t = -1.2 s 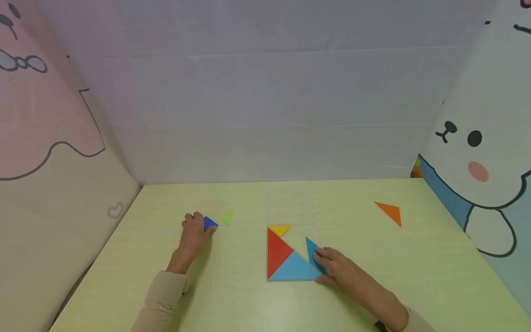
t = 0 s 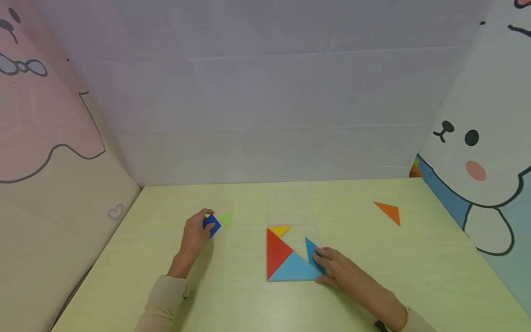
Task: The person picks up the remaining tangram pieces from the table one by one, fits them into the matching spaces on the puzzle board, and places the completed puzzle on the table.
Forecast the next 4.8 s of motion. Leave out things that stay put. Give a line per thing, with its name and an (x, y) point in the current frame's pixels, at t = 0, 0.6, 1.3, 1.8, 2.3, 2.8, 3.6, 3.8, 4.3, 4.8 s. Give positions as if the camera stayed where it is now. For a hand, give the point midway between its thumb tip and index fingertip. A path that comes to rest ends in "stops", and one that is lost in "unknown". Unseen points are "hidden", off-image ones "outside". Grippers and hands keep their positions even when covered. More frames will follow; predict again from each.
dark blue square tangram piece: (212, 226) (222, 223) (243, 224) (255, 227) (267, 227) (277, 228) (285, 232) (288, 232) stops
left hand: (211, 218) (222, 218) (243, 219) (255, 221) (267, 221) (277, 222) (287, 226) (289, 227) (290, 230) (292, 232)

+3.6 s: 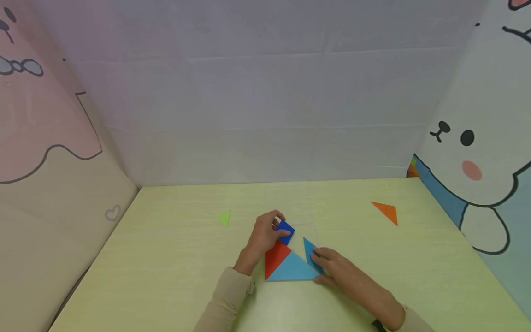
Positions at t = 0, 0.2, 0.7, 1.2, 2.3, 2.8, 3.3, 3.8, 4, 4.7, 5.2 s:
left hand: (285, 227) (288, 227) (288, 231) (291, 233) (292, 233) (293, 236) (292, 234) (284, 227) (280, 226) (266, 223) (256, 220)

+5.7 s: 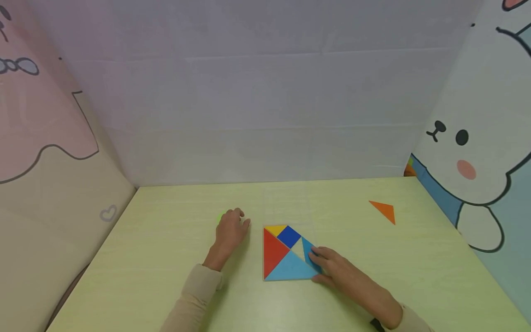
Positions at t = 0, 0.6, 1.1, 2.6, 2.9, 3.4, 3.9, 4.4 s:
small light green triangle tangram piece: (221, 218) (221, 218) (221, 218) (224, 217) (228, 218) (235, 220) (242, 221) (248, 222)
left hand: (245, 220) (233, 218) (225, 218) (223, 218) (225, 218) (234, 217) (242, 217) (249, 218)

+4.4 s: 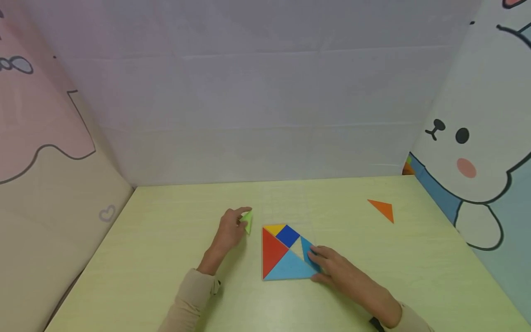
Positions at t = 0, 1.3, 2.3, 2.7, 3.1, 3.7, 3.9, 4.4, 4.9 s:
small light green triangle tangram piece: (247, 221) (271, 228) (289, 237) (295, 242) (297, 243) stops
left hand: (247, 217) (273, 224) (291, 232) (296, 237) (298, 239) stops

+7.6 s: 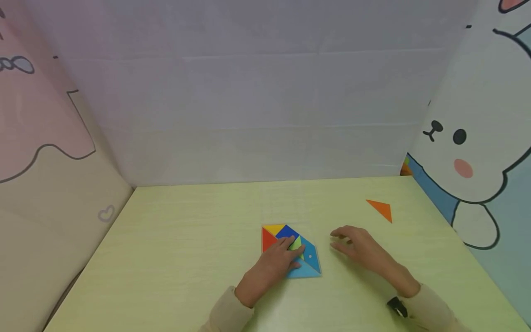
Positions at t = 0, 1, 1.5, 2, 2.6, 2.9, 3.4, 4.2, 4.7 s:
right hand: (329, 241) (351, 225) (358, 221) (367, 216) (376, 213) (380, 213) (384, 210) stops

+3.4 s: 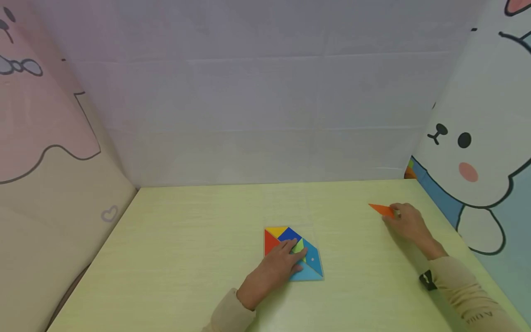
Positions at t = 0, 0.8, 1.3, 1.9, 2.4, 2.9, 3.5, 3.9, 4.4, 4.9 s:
orange triangle tangram piece: (386, 212) (385, 212) (385, 211) (385, 213) (384, 214) (379, 215) (367, 216) (361, 218) (354, 221) (344, 225)
right hand: (387, 213) (386, 213) (386, 212) (386, 213) (386, 212) (379, 211) (368, 213) (362, 214) (354, 217) (344, 220)

